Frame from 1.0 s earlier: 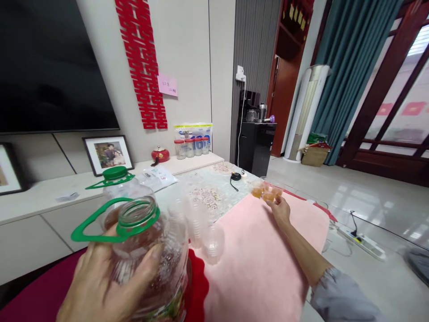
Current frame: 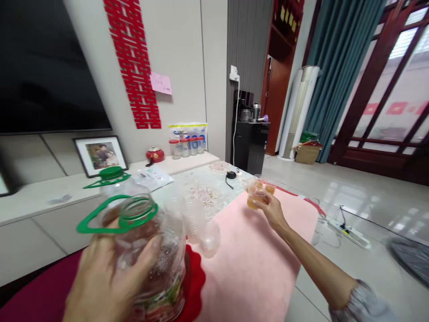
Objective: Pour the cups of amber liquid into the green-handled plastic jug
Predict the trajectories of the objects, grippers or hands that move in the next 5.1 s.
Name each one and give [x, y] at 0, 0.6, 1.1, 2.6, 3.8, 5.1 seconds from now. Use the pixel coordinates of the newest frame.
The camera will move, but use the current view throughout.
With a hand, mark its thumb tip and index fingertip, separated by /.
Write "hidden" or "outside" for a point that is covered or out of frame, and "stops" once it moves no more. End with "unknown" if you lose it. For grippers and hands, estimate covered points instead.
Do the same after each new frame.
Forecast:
clear plastic cup: [255, 197] [172, 185] [144, 182] [125, 180] [214, 218] [209, 235]
right hand: [252, 200]/[254, 194] [175, 198]/[180, 173] [158, 189]/[153, 165] [158, 176]/[126, 164] [207, 228]/[210, 207] [266, 191]/[269, 193]

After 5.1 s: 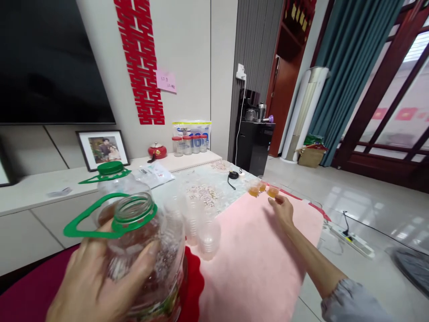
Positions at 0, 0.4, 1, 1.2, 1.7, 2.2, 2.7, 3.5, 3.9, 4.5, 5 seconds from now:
clear plastic cup: [273, 190] [273, 191] [277, 200] [270, 203] [205, 197] [133, 183] [118, 183] [115, 182] [95, 185] [78, 188] [209, 205]
right hand: [270, 194]/[273, 196] [273, 188]/[278, 187] [275, 196]/[278, 195] [270, 203]/[272, 196] [212, 201]/[216, 178] [165, 193]/[162, 165] [158, 186]/[147, 163] [166, 179]/[133, 161] [160, 174]/[112, 164] [130, 172]/[94, 168] [205, 216]/[211, 194]

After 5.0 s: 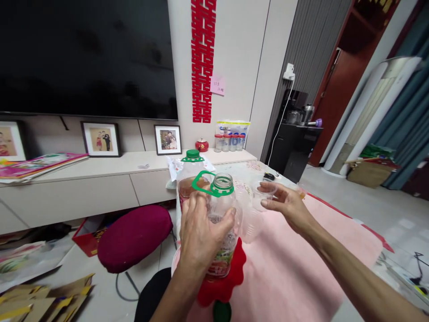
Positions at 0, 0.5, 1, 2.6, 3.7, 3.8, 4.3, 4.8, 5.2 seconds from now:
clear plastic cup: [263, 194] [252, 221] stops
clear plastic cup: [293, 194] [293, 194] [293, 194] [290, 194] [237, 164] [237, 164] [235, 163] [231, 162] [227, 160]
right hand: [261, 201]/[261, 186] [255, 218]/[255, 203] [254, 219]/[254, 201] [285, 192]/[289, 189] [237, 174]/[233, 153] [238, 173]/[233, 153] [240, 166]/[232, 152] [246, 165]/[228, 150] [245, 160]/[226, 148]

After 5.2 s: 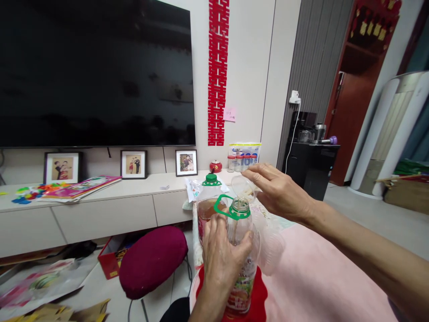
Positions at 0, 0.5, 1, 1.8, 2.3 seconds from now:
clear plastic cup: [244, 186] [239, 188] [277, 215] [273, 239] [273, 239]
right hand: [259, 185]/[243, 175] [254, 183]/[234, 178] [275, 221]/[273, 204] [275, 236]/[274, 214] [281, 234]/[280, 217]

